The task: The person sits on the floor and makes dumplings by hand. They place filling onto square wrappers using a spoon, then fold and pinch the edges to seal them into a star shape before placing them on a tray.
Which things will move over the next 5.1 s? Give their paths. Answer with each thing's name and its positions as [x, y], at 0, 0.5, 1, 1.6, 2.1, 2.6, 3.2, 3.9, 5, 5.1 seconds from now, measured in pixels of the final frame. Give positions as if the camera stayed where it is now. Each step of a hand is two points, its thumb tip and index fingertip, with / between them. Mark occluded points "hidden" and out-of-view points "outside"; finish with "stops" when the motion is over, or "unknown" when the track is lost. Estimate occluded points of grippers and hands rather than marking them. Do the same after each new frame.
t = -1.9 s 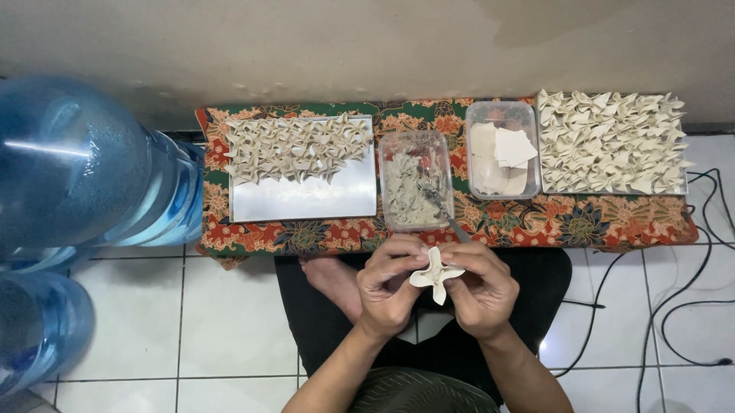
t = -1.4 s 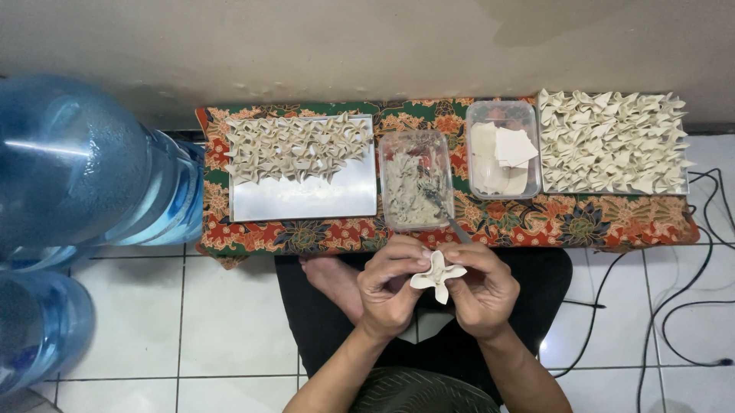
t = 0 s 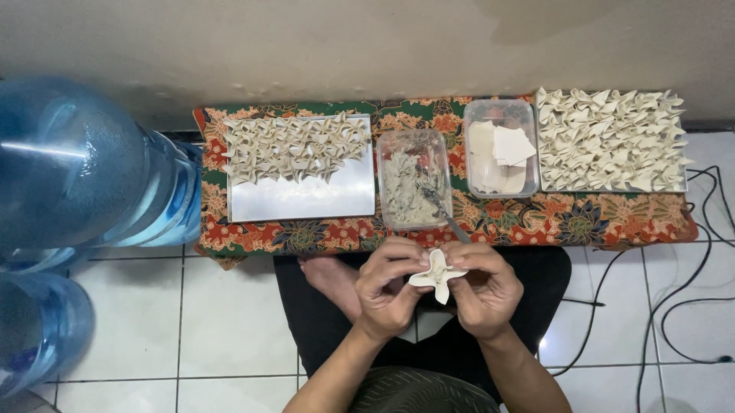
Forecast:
star-shaped dumpling: [438, 275] [436, 276] [436, 278] [439, 279] [437, 283] [438, 282] [434, 284] [433, 279] [419, 265] [412, 261]
left hand: [434, 282]/[430, 266] [431, 271]/[429, 267] [429, 273]/[428, 270] [434, 276]/[431, 270] [432, 280]/[428, 276] [433, 282]/[429, 275] [430, 278]/[426, 275] [426, 275]/[422, 272] [412, 263]/[415, 256] [402, 258]/[405, 254]
right hand: [445, 272]/[453, 263] [440, 274]/[454, 260] [439, 269]/[456, 258] [441, 273]/[458, 256] [445, 282]/[472, 263] [441, 282]/[468, 262] [442, 282]/[466, 266] [439, 277]/[464, 256] [429, 269]/[432, 247] [440, 257]/[427, 229]

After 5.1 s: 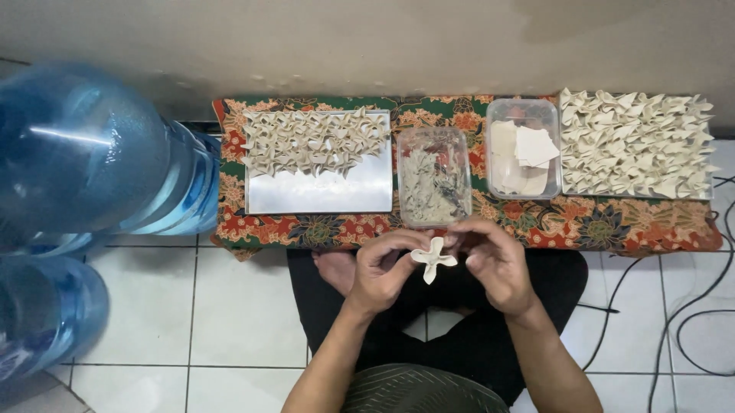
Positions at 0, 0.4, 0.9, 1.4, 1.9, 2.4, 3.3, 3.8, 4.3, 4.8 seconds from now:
star-shaped dumpling: [433, 259] [412, 247] [365, 174] [357, 167] [352, 162] [359, 164] stops
square dumpling wrapper: [535, 146] [535, 146] [535, 146] [535, 146] [535, 146] [532, 146] [527, 147] [527, 146] [494, 193] [470, 224]
left hand: [424, 256]/[426, 252] [402, 244]/[404, 242] [335, 183]/[339, 178] [324, 181]/[333, 173] [325, 190]/[334, 182] [391, 221]/[408, 219] [435, 213]/[451, 213] [437, 216]/[453, 215] [487, 212]/[495, 199] [464, 222]/[477, 224]
right hand: [461, 256]/[449, 228] [424, 237]/[414, 231] [372, 170]/[371, 171] [368, 161]/[366, 161] [367, 159]/[361, 151] [501, 141]/[495, 136] [523, 160]/[529, 147] [545, 137]/[546, 140] [492, 214]/[496, 211] [482, 229]/[486, 211]

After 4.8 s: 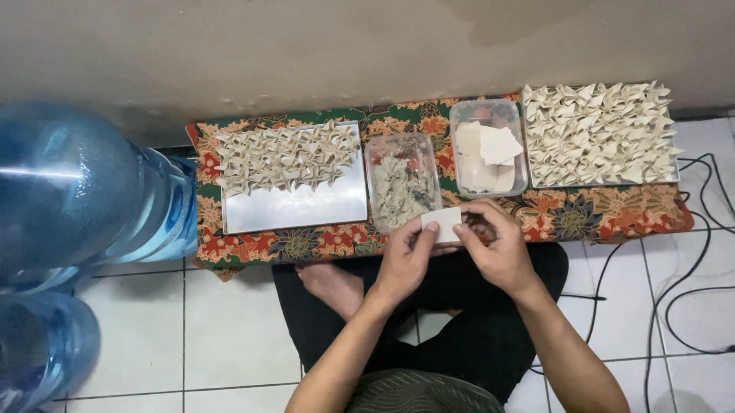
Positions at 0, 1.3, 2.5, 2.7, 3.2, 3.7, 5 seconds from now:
square dumpling wrapper: [442, 225] [383, 210] [383, 205] [383, 206] [383, 205] [397, 211] [382, 210]
metal fork: [420, 198] [437, 197] [446, 161] [449, 163] [462, 163] [466, 193] [437, 245]
left hand: [436, 223]/[450, 224] [377, 208]/[393, 217] [378, 204]/[392, 206] [378, 205]/[391, 208] [375, 203]/[390, 207] [386, 214]/[404, 217] [369, 219]/[396, 222]
right hand: [455, 228]/[458, 210] [435, 215]/[436, 204] [462, 163]/[452, 166] [467, 160]/[458, 162] [486, 157]/[481, 159] [498, 180]/[490, 182] [481, 258]/[475, 254]

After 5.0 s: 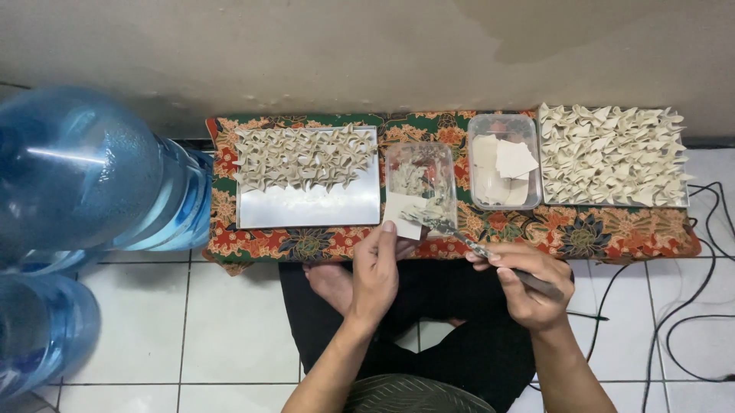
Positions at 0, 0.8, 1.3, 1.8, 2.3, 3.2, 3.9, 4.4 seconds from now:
metal fork: [478, 249] [475, 251] [480, 244] [492, 243] [485, 254] [477, 252] [481, 249] [490, 246]
left hand: [389, 223]/[415, 227] [382, 231]/[399, 233] [386, 227]/[404, 255] [386, 233]/[404, 249] [388, 230]/[398, 256] [386, 223]/[407, 213] [385, 226]/[400, 210] [383, 224]/[399, 257]
right hand: [499, 266]/[493, 262] [500, 262]/[489, 264] [519, 249]/[498, 245] [510, 252]/[498, 242] [500, 268]/[491, 264] [497, 267]/[485, 261] [502, 263]/[486, 255] [526, 256]/[508, 251]

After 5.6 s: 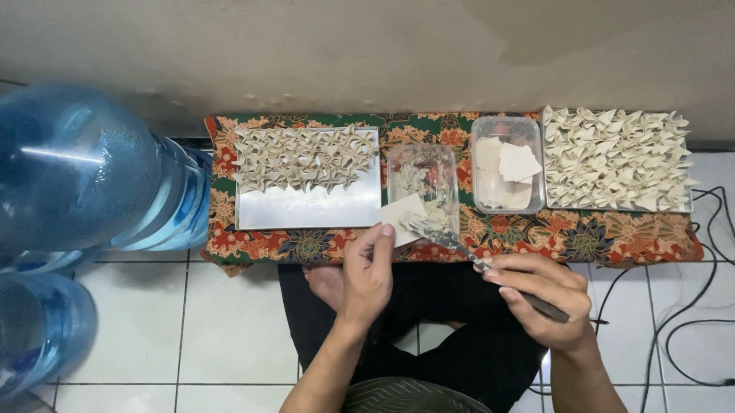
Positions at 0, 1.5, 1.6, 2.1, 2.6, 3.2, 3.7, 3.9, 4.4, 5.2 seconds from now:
metal fork: [479, 264] [487, 244] [488, 243] [497, 248] [494, 252] [493, 245] [488, 251] [491, 251] [493, 247] [502, 256]
left hand: [388, 231]/[393, 255] [386, 229]/[414, 233] [384, 229]/[412, 231] [401, 236]/[412, 214] [387, 227]/[403, 216] [394, 231]/[414, 229] [388, 231]/[409, 222] [387, 234]/[407, 242] [380, 231]/[407, 233] [378, 231]/[388, 254]
right hand: [501, 291]/[494, 276] [529, 251]/[507, 246] [528, 252]/[506, 247] [517, 266]/[510, 248] [511, 271]/[504, 259] [521, 260]/[509, 251] [512, 273]/[504, 255] [515, 268]/[509, 256] [526, 255]/[511, 247] [522, 269]/[514, 258]

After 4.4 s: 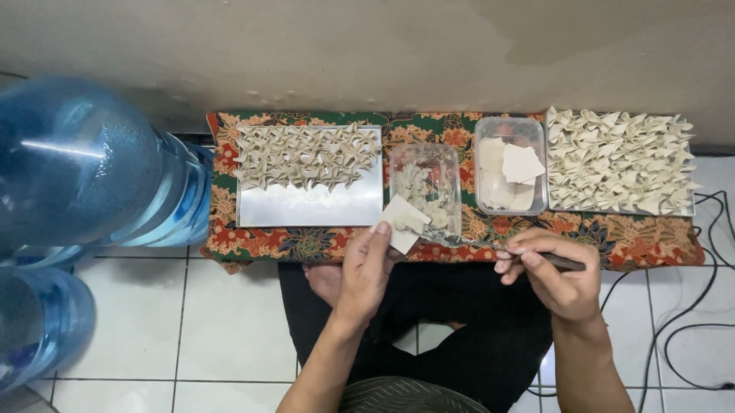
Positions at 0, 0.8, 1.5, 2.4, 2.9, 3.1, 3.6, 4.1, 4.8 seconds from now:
square dumpling wrapper: [404, 223] [404, 228] [394, 214] stops
metal fork: [496, 248] [505, 257] [542, 247] [465, 210] [480, 204] [487, 201] [458, 204] [477, 195] [474, 194]
left hand: [383, 229]/[410, 233] [381, 230]/[391, 253] [374, 216]/[400, 213] [377, 218]/[394, 234] [381, 215]/[398, 230] [378, 213]/[398, 226] [378, 216]/[395, 221] [377, 218]/[395, 221] [380, 216]/[397, 229]
right hand: [529, 255]/[514, 248] [525, 270]/[517, 259] [591, 262]/[578, 254] [471, 204]/[458, 211] [505, 195]/[490, 198] [513, 191]/[500, 193] [465, 203]/[453, 203] [485, 193]/[473, 197] [489, 189]/[475, 191]

